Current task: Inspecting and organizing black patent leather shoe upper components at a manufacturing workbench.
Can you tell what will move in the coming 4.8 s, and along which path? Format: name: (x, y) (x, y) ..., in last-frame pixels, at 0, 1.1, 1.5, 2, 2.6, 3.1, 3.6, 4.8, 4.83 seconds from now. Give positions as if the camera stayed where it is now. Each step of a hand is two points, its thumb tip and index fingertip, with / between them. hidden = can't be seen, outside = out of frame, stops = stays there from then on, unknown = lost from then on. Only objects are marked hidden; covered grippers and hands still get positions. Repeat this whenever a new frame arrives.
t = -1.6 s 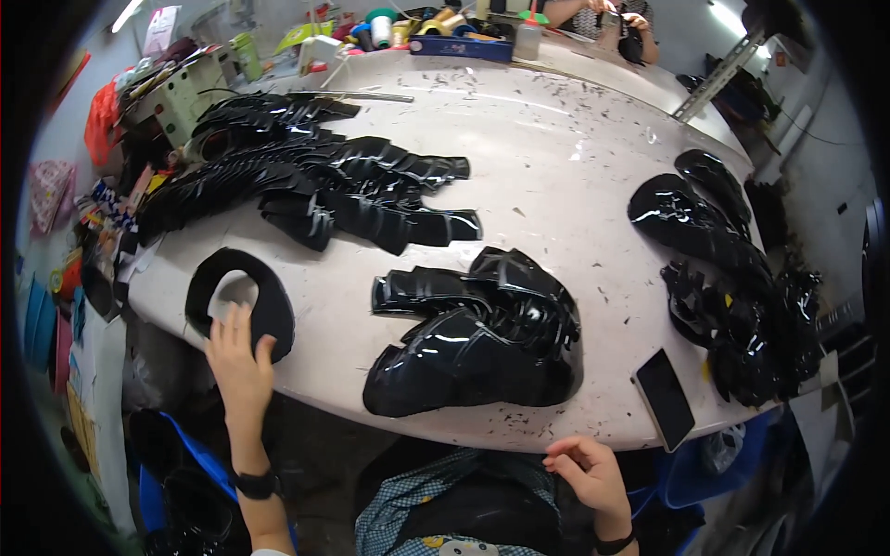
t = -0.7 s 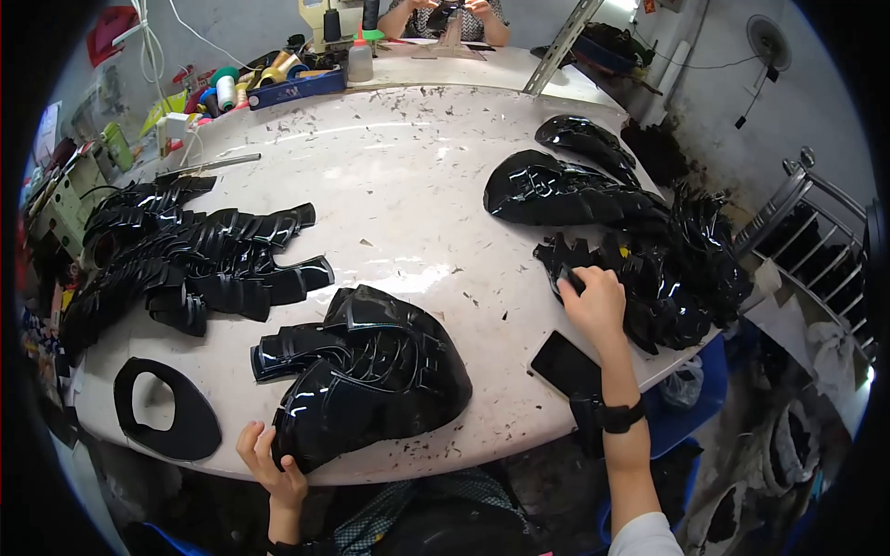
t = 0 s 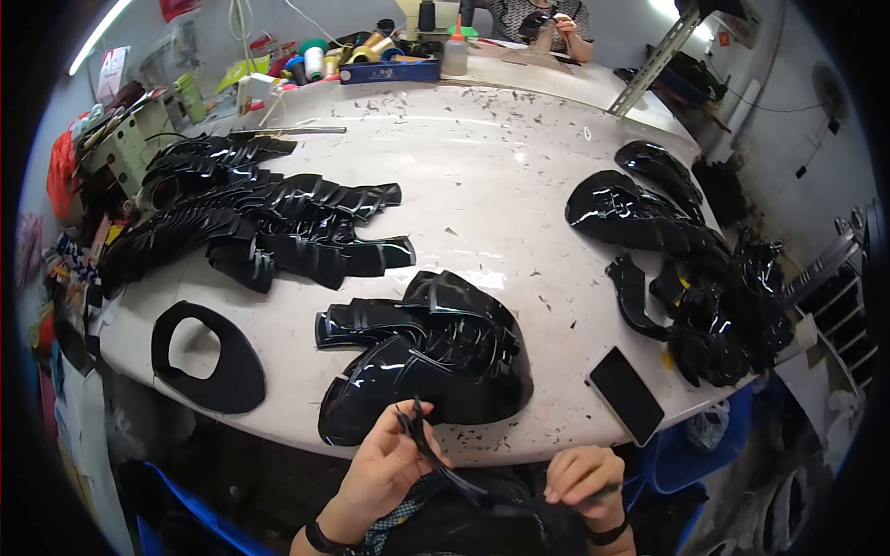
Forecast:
black patent shoe upper: (438, 378) (438, 378) (443, 377) (505, 403) (502, 502) (504, 507) (484, 419) (508, 403) (511, 403)
black leather strap with buckle: (445, 468) (463, 537) (446, 538) (390, 523) (453, 532) (465, 527) (476, 494) (504, 495) (505, 493)
left hand: (407, 434)/(421, 403) (451, 544)/(449, 525) (448, 547)/(452, 535) (374, 512)/(377, 501) (456, 500)/(467, 481) (464, 498)/(465, 493) (431, 470)/(436, 468) (473, 508)/(475, 480) (475, 506)/(477, 478)
right hand: (595, 515)/(558, 496) (503, 536)/(507, 525) (456, 294)/(456, 288) (483, 360)/(489, 353) (465, 473)/(474, 466) (464, 482)/(478, 476) (471, 517)/(492, 473) (491, 504)/(522, 486) (494, 503)/(525, 485)

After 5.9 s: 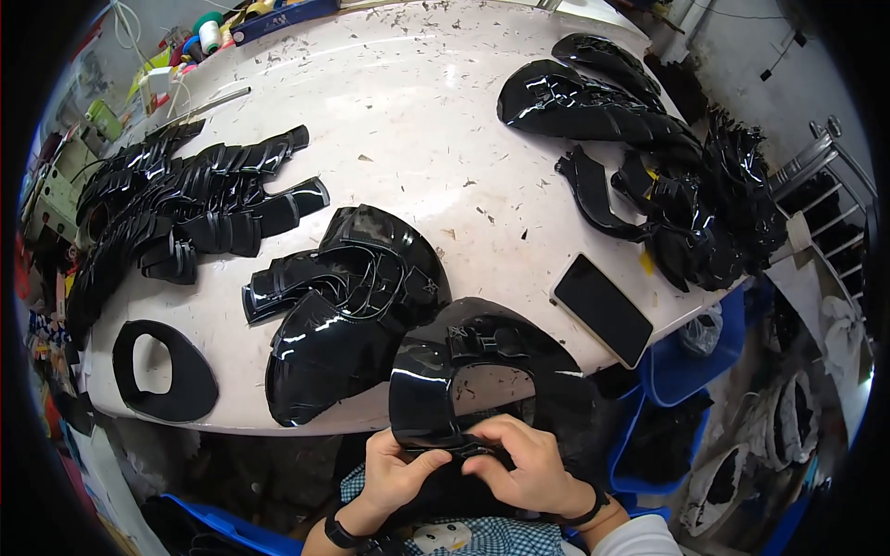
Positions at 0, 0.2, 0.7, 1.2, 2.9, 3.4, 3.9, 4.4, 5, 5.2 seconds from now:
black patent shoe upper: (476, 347) (473, 350) (408, 446) (426, 472) (431, 516) (435, 494) (414, 503) (407, 519) (415, 505) (421, 496)
black leather strap with buckle: (473, 450) (480, 452) hidden hidden (469, 511) (503, 494) (494, 501) (454, 513) (454, 494) (451, 487)
left hand: (451, 453)/(446, 437) (463, 456)/(457, 439) outside/(377, 547) (371, 546)/(369, 503) (455, 483)/(451, 474) (408, 485)/(403, 428) (382, 490)/(365, 455) (417, 532)/(431, 501) (429, 524)/(433, 499) (429, 514)/(426, 487)
right hand: (459, 456)/(478, 434) (463, 454)/(481, 437) (450, 517)/(415, 504) (440, 555)/outside (486, 477)/(486, 458) (538, 481)/(509, 470) (537, 438)/(511, 462) (462, 537)/(452, 510) (435, 511)/(419, 453) (431, 498)/(418, 447)

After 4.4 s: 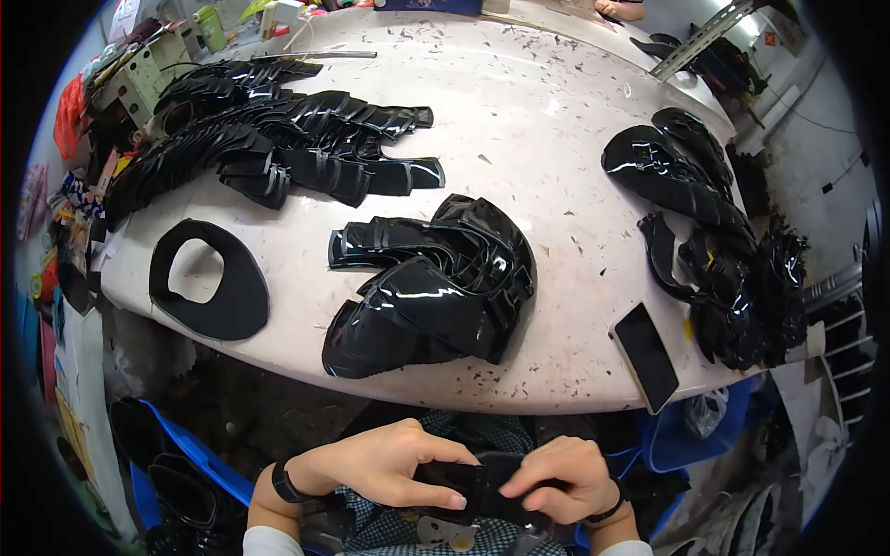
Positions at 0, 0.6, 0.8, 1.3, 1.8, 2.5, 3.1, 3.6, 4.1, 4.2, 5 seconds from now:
black patent shoe upper: (459, 489) (462, 479) (470, 472) (489, 462) (498, 460) (532, 426) (492, 379) (505, 394) (476, 444) (437, 434) (269, 331)
black leather strap with buckle: (508, 489) (503, 475) (502, 468) (525, 473) (529, 482) (492, 473) (494, 443) (535, 448) (532, 508) (475, 508) (186, 228)
left hand: (463, 504)/(478, 479) (474, 499)/(475, 479) (476, 490)/(474, 465) (493, 490)/(490, 475) (500, 485)/(493, 472) (516, 488)/(517, 458) (456, 405)/(472, 402) (493, 456)/(495, 449) (402, 419)/(403, 390) (356, 411)/(377, 376) (188, 328)/(180, 326)
right hand: (519, 510)/(508, 486) (478, 489)/(484, 429) (479, 475)/(481, 425) (501, 446)/(515, 440) (495, 441)/(515, 431) (560, 469)/(540, 439) (472, 493)/(513, 428) (537, 449)/(555, 436) (529, 504)/(509, 468) (483, 469)/(463, 438) (220, 224)/(218, 212)

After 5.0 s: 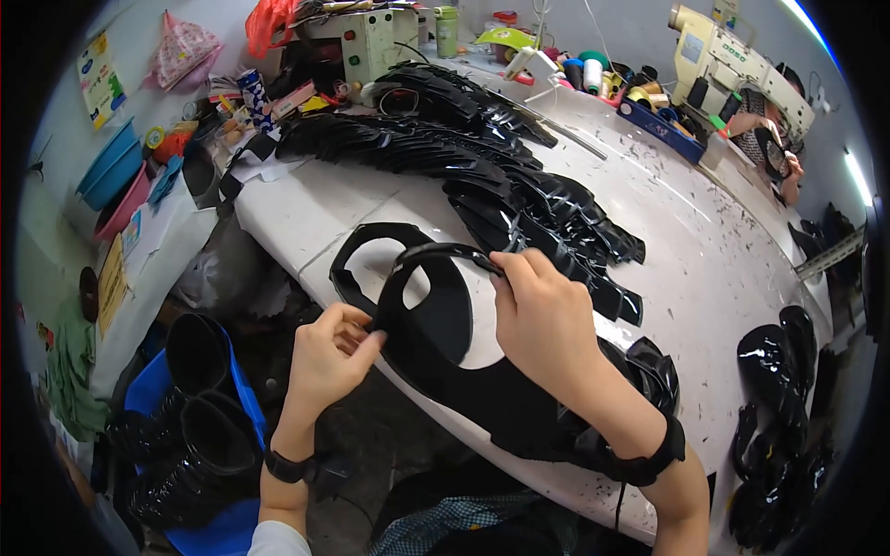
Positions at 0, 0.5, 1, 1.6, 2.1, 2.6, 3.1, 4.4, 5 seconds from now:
black patent shoe upper: (494, 396) (414, 348) (422, 335) (469, 336) stops
black patent shoe upper: (642, 382) (642, 382) (642, 382) (642, 382) (642, 382) (642, 382) (642, 382) (597, 429) (590, 519)
black leather strap with buckle: (445, 252) (386, 236) (393, 228) hidden hidden hidden hidden hidden hidden
black leather strap with buckle: (744, 442) (744, 442) (744, 442) (744, 442) (744, 442) (753, 447) (651, 520) outside outside
left hand: (377, 336)/(365, 327) (347, 294)/(348, 300) (340, 287)/(330, 259) (420, 353)/(413, 321) unknown
right hand: (502, 281)/(502, 267) (412, 263)/(414, 258) (425, 245)/(440, 240) (467, 356)/(480, 296) (726, 427)/(733, 427) (732, 477)/(736, 476) (604, 555)/(603, 549) (635, 393)/(662, 377) (645, 470)/(620, 466)

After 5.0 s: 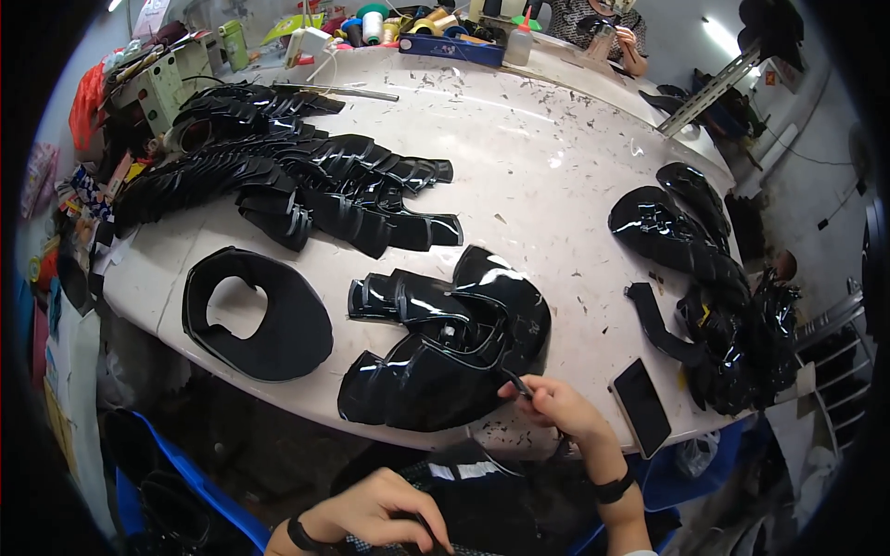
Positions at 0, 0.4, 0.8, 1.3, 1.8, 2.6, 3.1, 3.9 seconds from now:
black patent shoe upper: (487, 466) (506, 492) (517, 501) (522, 506) (509, 403) (517, 385) (528, 399) (518, 415)
black leather strap with buckle: (424, 542) (439, 505) (475, 500) (487, 488) (511, 482) (507, 465) (522, 493) (535, 491)
left hand: (426, 543)/(445, 537) (447, 494)/(463, 467) (492, 496)/(504, 443) (495, 504)/(487, 495) (471, 470)/(463, 470) (476, 464)/(471, 464) (491, 506)/(495, 492) (505, 494)/(503, 479)
right hand: (525, 394)/(504, 396) (529, 456)/(532, 445) (511, 471)/(519, 464) (512, 487)/(516, 477) (486, 492)/(511, 466) (503, 475)/(518, 464) (519, 503)/(556, 485) (512, 499)/(534, 488)

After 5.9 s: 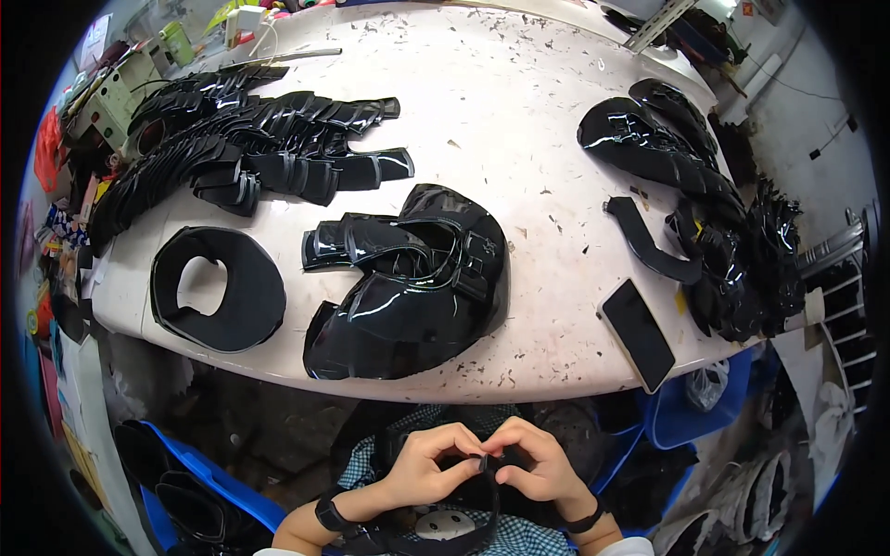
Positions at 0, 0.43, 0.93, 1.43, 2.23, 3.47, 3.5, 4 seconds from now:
black patent shoe upper: (445, 500) (444, 503) (437, 470) (440, 486) (449, 473) (498, 421) (500, 418) (527, 426)
black leather strap with buckle: (489, 507) (488, 496) (502, 500) (499, 492) (491, 475) (481, 476) (482, 475) (464, 478)
left hand: (480, 463)/(483, 454) (479, 486)/(467, 478) (419, 452)/(422, 423) (443, 487)/(456, 461) (462, 486)/(464, 465) (484, 477)/(482, 451) (482, 475)/(477, 449) (502, 495)/(494, 442)
right hand: (493, 470)/(488, 444) (512, 481)/(509, 465) (549, 497)/(527, 493) (534, 485)/(515, 484) (466, 484)/(464, 428) (544, 496)/(546, 469) (545, 509)/(535, 478) (487, 476)/(490, 446)

